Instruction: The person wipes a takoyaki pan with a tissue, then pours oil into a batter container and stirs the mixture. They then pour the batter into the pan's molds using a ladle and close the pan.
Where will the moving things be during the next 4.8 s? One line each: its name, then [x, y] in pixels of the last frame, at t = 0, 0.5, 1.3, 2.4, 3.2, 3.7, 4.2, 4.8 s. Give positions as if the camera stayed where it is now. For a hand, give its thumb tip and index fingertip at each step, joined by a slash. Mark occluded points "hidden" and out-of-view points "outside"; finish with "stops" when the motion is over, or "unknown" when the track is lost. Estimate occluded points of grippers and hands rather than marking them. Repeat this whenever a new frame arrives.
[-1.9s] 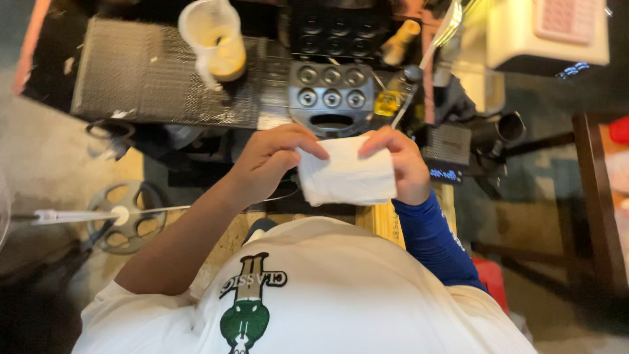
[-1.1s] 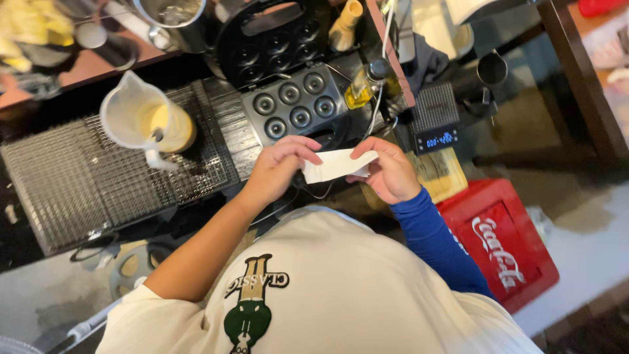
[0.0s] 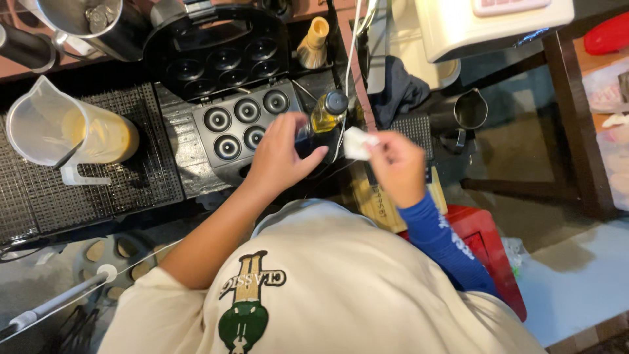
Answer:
white tissue: [358, 144] [281, 91] [203, 107] [255, 122] [269, 121] [294, 110] [285, 113] [324, 108]
clear glass oil bottle: [327, 113] [304, 129] [270, 152] [243, 152] [239, 150] [233, 148] [238, 156] [293, 133]
black bottle cap: [336, 102] [307, 119] [264, 143] hidden [289, 163] [300, 153] [298, 159] [335, 151]
left hand: [320, 150]/[303, 122] [333, 117]/[321, 91] [315, 161]/[294, 129] [281, 165]/[262, 139] [279, 157]/[264, 127] [281, 145]/[260, 132] [279, 153]/[261, 128] [318, 136]/[302, 108]
right hand: [366, 142]/[367, 135] [299, 86]/[300, 78] [308, 95]/[304, 88] [309, 117]/[301, 106] [304, 131]/[292, 103] [311, 115]/[299, 107] [304, 122]/[296, 96] [348, 117]/[340, 86]

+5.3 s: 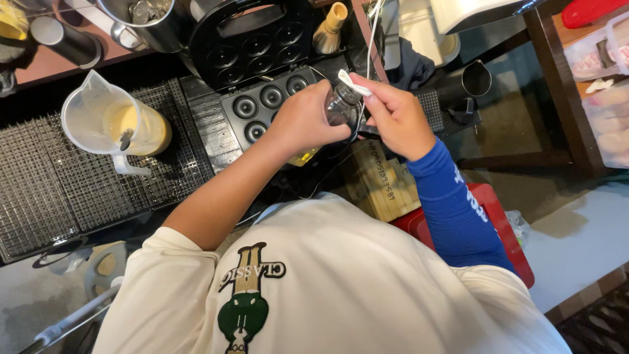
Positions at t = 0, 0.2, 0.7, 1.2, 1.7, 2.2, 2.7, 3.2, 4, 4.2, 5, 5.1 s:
white tissue: [353, 84] [343, 87] [257, 91] [245, 108] [245, 108] [245, 108] [245, 108] [208, 138] [237, 119] [238, 123] [190, 139] [197, 135]
clear glass oil bottle: [326, 120] [312, 124] [224, 176] [249, 170] [317, 176] [335, 157] [325, 154] [190, 230] [23, 198] stops
black bottle cap: [368, 131] [368, 124] [354, 134] [339, 146] [321, 160] [337, 148] [333, 143] [172, 219] outside outside outside outside
left hand: [345, 127]/[327, 105] [328, 135]/[313, 109] [245, 180]/[224, 165] [266, 178]/[244, 156] [327, 194]/[316, 171] [347, 173]/[329, 151] [335, 164]/[317, 141] [213, 232]/[187, 220] [42, 193]/outside [39, 189]/outside stops
right hand: [366, 96]/[350, 75] [361, 88]/[343, 85] [281, 99]/[269, 82] [297, 93]/[287, 85] [330, 142]/[327, 141] [343, 118]/[349, 131] [335, 155]/[351, 135] [242, 142]/[233, 133] [271, 131]/[271, 126] [270, 128]/[273, 126] [234, 144]/[232, 146] [239, 139]/[236, 138]

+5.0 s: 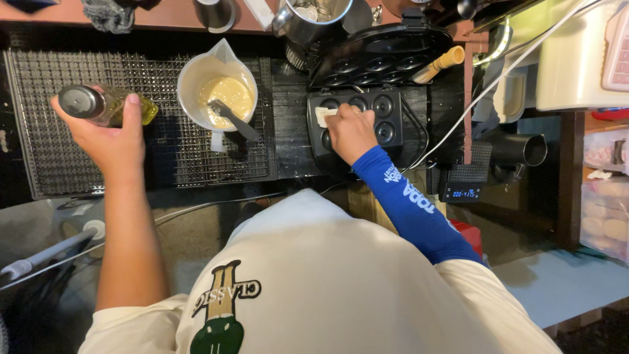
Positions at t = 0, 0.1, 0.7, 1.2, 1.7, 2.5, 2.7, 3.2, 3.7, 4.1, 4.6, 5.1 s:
white tissue: [324, 116] [334, 115] [382, 95] [394, 106] [396, 124] [404, 125] [399, 124] [372, 132] [376, 124] [351, 127] [343, 141] [350, 129]
clear glass oil bottle: [113, 107] [116, 105] [120, 94] stops
black bottle cap: [79, 101] [81, 97] [90, 80] stops
left hand: [132, 107]/[87, 95] [132, 106]/[86, 93] [126, 126]/[69, 121] [223, 177]/[223, 178] [295, 155]/[287, 158] stops
right hand: [331, 126]/[328, 127] [339, 123]/[336, 121] [380, 102]/[378, 101] [387, 110]/[387, 110] [384, 129]/[383, 126] [392, 130]/[391, 128] [388, 128]/[386, 125] [366, 152]/[356, 140] [373, 132]/[365, 128] [346, 136]/[338, 133] [337, 147]/[335, 147] [344, 136]/[340, 133]

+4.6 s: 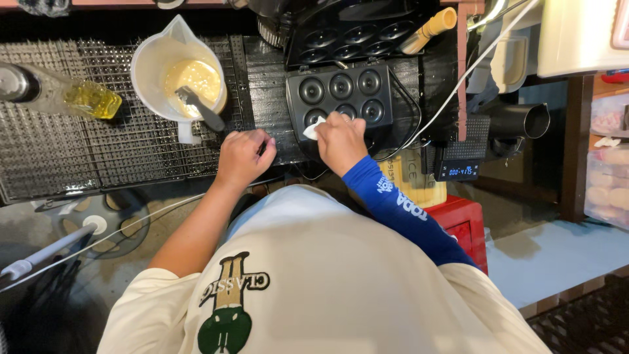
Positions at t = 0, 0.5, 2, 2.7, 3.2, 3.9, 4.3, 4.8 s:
white tissue: [313, 129] [318, 116] [320, 113] hidden hidden hidden hidden hidden
clear glass oil bottle: [67, 94] [67, 94] [67, 94] [67, 94] [61, 82] outside outside [13, 113]
black bottle cap: [14, 83] [14, 83] [14, 83] [14, 83] [7, 71] outside outside [1, 133]
left hand: [273, 141]/[266, 145] [273, 140]/[265, 145] [277, 142]/[271, 147] [147, 145]/[138, 147] [114, 81]/[50, 60] [86, 155]/[4, 104] [88, 164]/[66, 110] [85, 127]/[59, 79]
right hand: [319, 135]/[316, 135] [324, 122]/[319, 119] [332, 119]/[322, 112] [237, 53]/[221, 32] [228, 148]/[235, 143] [50, 128]/[67, 95] [123, 143]/[51, 116] [186, 108]/[151, 60]

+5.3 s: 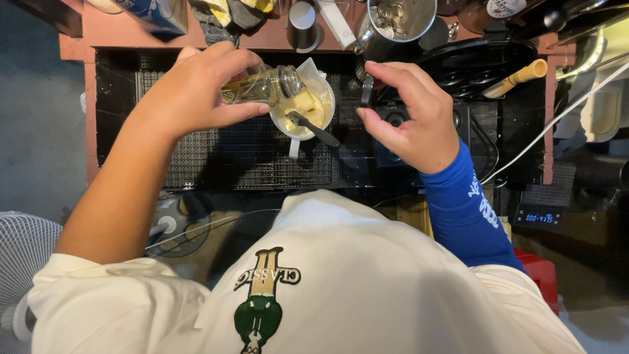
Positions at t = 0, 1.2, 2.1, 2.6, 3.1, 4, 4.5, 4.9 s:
clear glass oil bottle: [254, 88] [254, 93] [59, 319] outside outside outside stops
black bottle cap: [368, 89] [290, 75] [56, 294] outside outside outside stops
left hand: [262, 115]/[255, 72] [279, 118]/[258, 72] [146, 273]/[87, 266] outside outside outside outside outside
right hand: [364, 111]/[373, 65] [296, 93]/[297, 56] [99, 269]/[67, 246] [131, 329]/[108, 310] [160, 320]/[145, 300] [167, 298]/[155, 283] [163, 303]/[151, 290] [168, 308]/[157, 292]

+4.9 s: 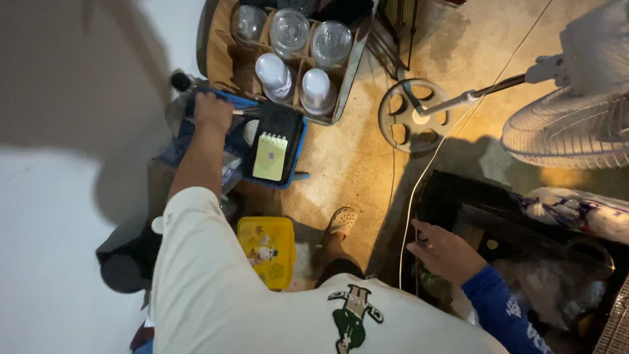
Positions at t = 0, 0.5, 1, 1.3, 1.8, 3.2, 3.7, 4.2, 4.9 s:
wooden-handled metal pick: [239, 112] [359, 200] outside outside stops
left hand: [225, 114]/[225, 112] [323, 207]/[329, 216] outside outside unknown
right hand: [409, 249]/[415, 222] [462, 322]/[479, 294] outside outside unknown

